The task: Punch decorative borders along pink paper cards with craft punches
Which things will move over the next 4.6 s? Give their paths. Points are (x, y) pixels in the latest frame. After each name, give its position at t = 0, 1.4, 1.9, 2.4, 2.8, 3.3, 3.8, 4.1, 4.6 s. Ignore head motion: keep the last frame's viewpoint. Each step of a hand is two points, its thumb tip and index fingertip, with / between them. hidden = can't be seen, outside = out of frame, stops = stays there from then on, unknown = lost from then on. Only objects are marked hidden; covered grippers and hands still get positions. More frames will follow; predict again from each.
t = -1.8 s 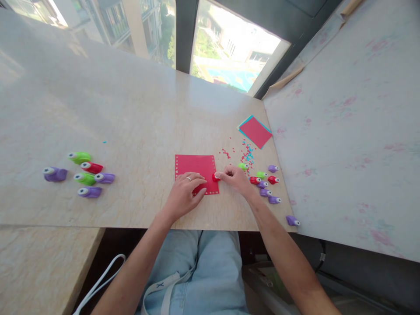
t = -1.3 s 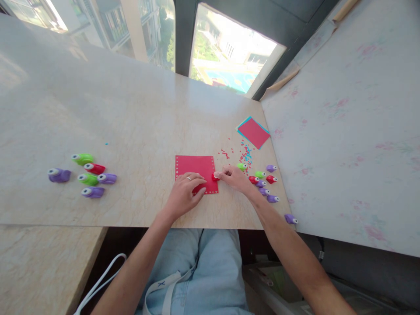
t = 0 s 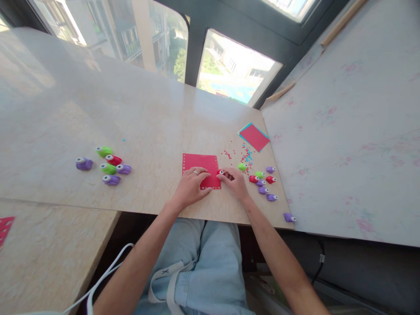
red craft punch: (221, 175) (143, 179) (124, 178) stops
green craft punch: (243, 167) (243, 167) (243, 167) (243, 167) (243, 167) (243, 167) (241, 167) (238, 166) (233, 169)
right hand: (218, 175)/(219, 171) (138, 185)/(144, 181) (132, 185)/(125, 177) (192, 182)/(187, 178) (238, 175)/(241, 166) (238, 166)/(244, 163) (236, 164)/(240, 162) (234, 166)/(237, 163) (235, 167)/(234, 164)

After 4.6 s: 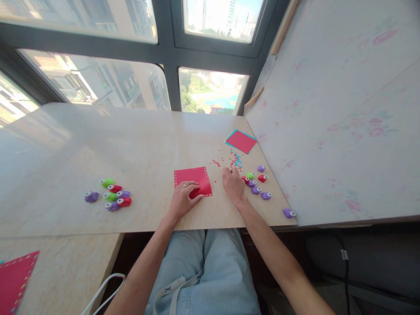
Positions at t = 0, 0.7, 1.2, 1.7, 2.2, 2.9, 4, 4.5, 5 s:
green craft punch: (222, 175) (215, 181) (223, 170) (214, 179) (212, 182) (211, 181) (208, 185) stops
right hand: (224, 174)/(224, 171) (216, 183)/(214, 177) (223, 174)/(225, 168) (215, 181)/(213, 175) (213, 184)/(209, 178) stops

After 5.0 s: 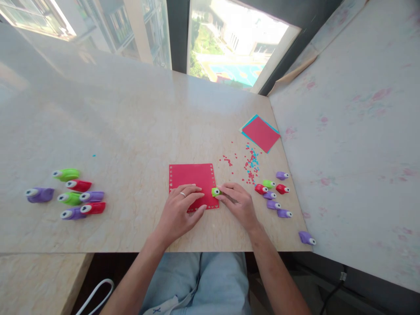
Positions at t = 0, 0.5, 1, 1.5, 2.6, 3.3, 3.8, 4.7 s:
green craft punch: (215, 192) (216, 193) (216, 193) (217, 193) (215, 193) (215, 194) (216, 196) (223, 195)
right hand: (219, 196)/(216, 188) (220, 197)/(217, 189) (220, 196)/(216, 189) (224, 194)/(224, 192) (216, 190)/(226, 197) (217, 190)/(229, 197) (216, 190)/(232, 196) (218, 194)/(219, 186)

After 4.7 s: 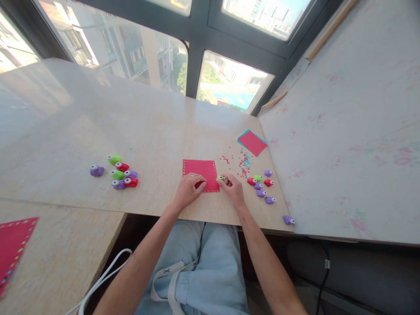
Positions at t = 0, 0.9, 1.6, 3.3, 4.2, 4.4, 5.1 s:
green craft punch: (222, 179) (229, 175) (160, 172) (134, 164) stops
red craft punch: (251, 182) (251, 182) (251, 182) (251, 182) (247, 182) (247, 184) (243, 191)
right hand: (219, 180)/(219, 176) (228, 177)/(230, 174) (158, 176)/(157, 171) (175, 195)/(165, 190) (245, 184)/(248, 177) (245, 186)/(246, 180) (243, 192)/(241, 183)

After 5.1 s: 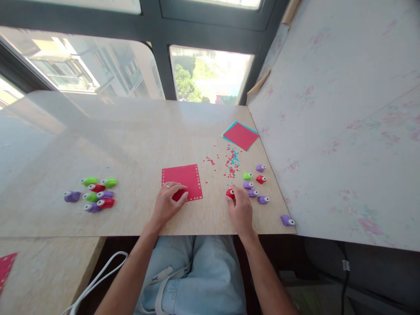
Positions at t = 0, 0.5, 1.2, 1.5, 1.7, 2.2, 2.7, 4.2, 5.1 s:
red craft punch: (230, 193) (204, 189) stops
left hand: (186, 192)/(187, 190) (191, 198)/(190, 189) (194, 198)/(191, 185) (193, 194)/(191, 184) stops
right hand: (230, 196)/(227, 185) (203, 192)/(198, 183) (206, 190)/(203, 183) (205, 190)/(203, 183) (205, 190)/(203, 183) (207, 188)/(203, 180) (208, 188)/(203, 181) stops

